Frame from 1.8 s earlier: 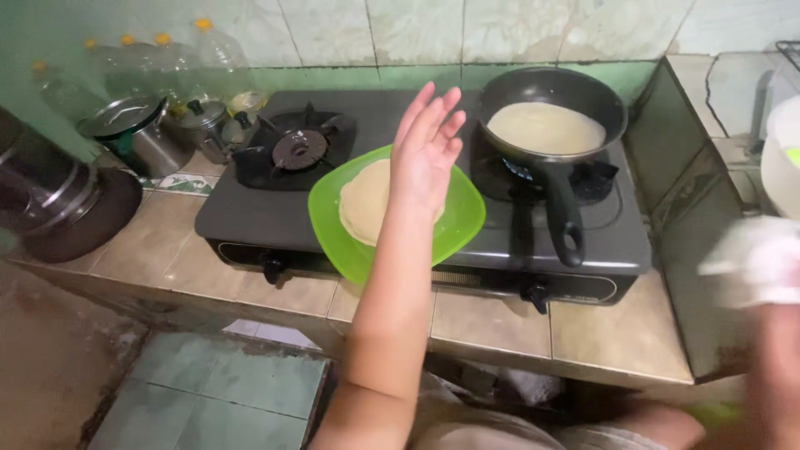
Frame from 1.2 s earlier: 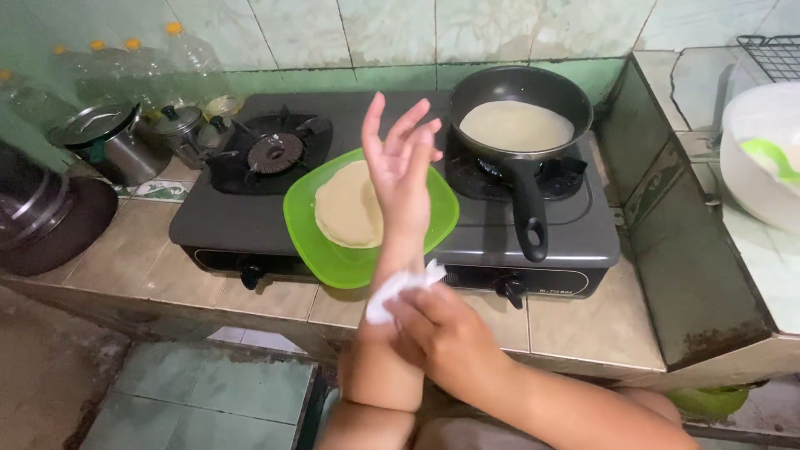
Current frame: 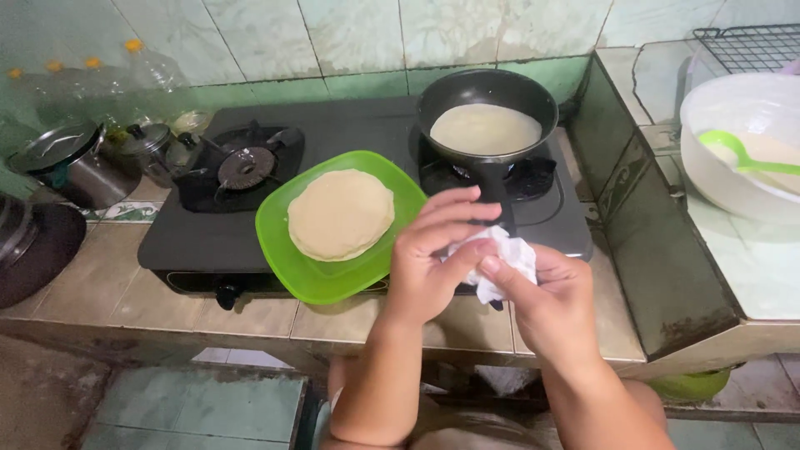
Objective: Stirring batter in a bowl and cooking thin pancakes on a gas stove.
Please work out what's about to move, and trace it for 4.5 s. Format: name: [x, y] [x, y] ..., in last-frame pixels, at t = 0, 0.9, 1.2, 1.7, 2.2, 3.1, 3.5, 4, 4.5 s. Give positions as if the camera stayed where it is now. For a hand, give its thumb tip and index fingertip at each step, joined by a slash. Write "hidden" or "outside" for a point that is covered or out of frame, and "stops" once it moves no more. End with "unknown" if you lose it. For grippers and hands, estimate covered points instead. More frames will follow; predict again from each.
crumpled white tissue: [498, 261] [587, 252] [549, 259] [736, 242] outside outside stops
left hand: [490, 246]/[491, 235] [497, 264]/[499, 250] [521, 266]/[531, 255] [543, 308]/[548, 306] [608, 311]/[628, 306] [582, 290]/[586, 288] [558, 296]/[549, 281] [552, 276]/[545, 259] [557, 272]/[555, 256]
right hand: [490, 265]/[483, 252] [588, 258]/[595, 235] [564, 276]/[542, 249] [725, 250]/[773, 243] outside [597, 300]/[608, 279] [566, 299]/[572, 283] [576, 273]/[563, 265] [578, 271]/[571, 267]

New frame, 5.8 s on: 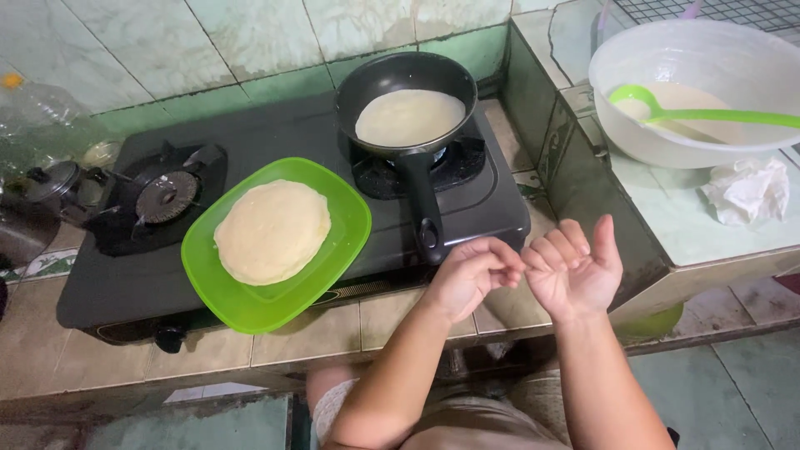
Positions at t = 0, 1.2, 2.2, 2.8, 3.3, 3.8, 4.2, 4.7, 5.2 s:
left hand: [499, 254]/[508, 255] [513, 237]/[526, 215] [529, 239]/[539, 226] [405, 293]/[406, 279] [297, 189]/[294, 190] [184, 197]/[183, 194] [219, 203]/[222, 194] [234, 194]/[232, 187] [239, 196]/[233, 187]
right hand: [610, 215]/[587, 254] [540, 244]/[546, 229] [547, 245]/[553, 229] [540, 245]/[531, 238] [447, 154]/[474, 155] [476, 137]/[485, 138] [479, 131]/[487, 137] stops

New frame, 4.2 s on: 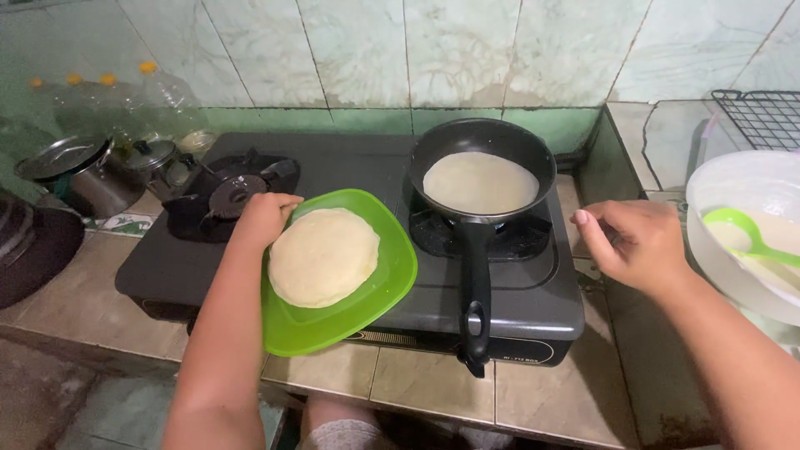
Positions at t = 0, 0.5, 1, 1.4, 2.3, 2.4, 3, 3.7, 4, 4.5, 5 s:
left hand: [294, 205]/[299, 198] [309, 200]/[309, 194] [312, 203]/[309, 193] stops
right hand: [579, 213]/[585, 220] [580, 212]/[587, 221] [583, 212]/[589, 219] [583, 214]/[588, 222] [580, 214]/[585, 220] [577, 217]/[584, 224] [574, 220]/[581, 224] [557, 237]/[566, 240] [560, 230]/[569, 236] [555, 233]/[565, 238] [541, 243]/[549, 245]

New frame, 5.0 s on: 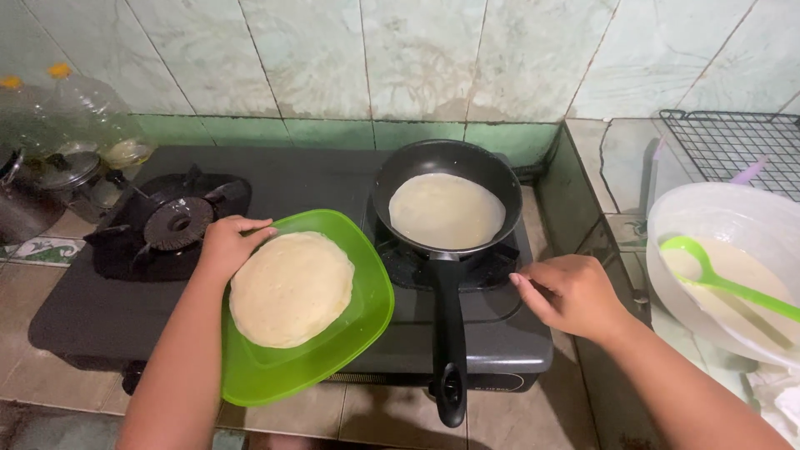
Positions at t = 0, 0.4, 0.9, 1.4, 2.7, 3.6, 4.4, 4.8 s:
right hand: [516, 279]/[525, 280] [517, 280]/[526, 281] [519, 278]/[530, 283] [520, 278]/[531, 281] [521, 277]/[533, 282] [522, 277]/[534, 281] [537, 273]/[535, 273] [536, 271]/[534, 272]

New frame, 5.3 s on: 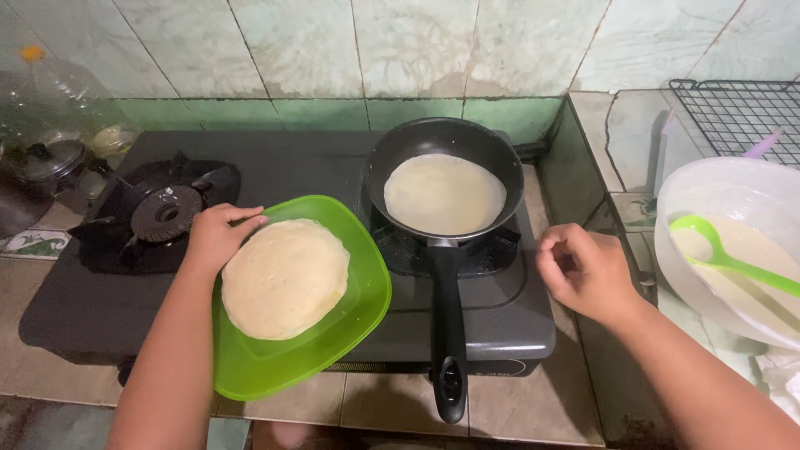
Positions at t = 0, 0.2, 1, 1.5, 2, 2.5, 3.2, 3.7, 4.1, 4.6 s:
right hand: [540, 250]/[549, 245] [540, 249]/[546, 246] [540, 248]/[550, 249] [543, 248]/[554, 247] [556, 239]/[571, 239] [548, 241]/[570, 238] [550, 242]/[565, 243] [553, 241]/[570, 243] stops

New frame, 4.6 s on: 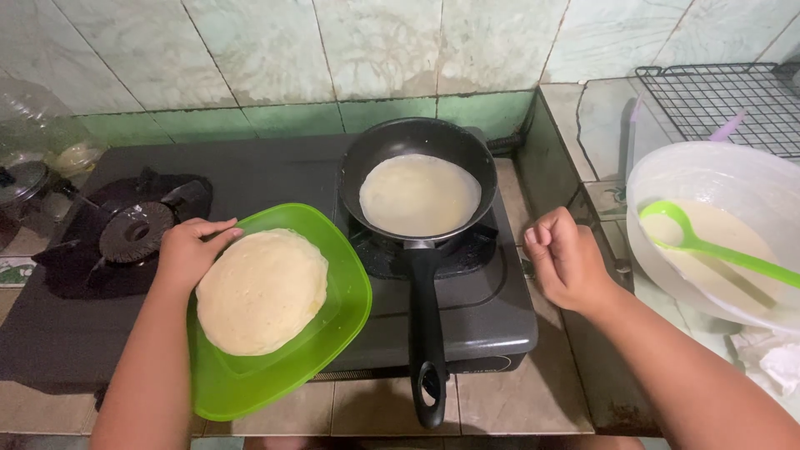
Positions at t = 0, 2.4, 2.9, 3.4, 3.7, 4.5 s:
right hand: [530, 234]/[546, 236] [666, 352]/[672, 345] unknown

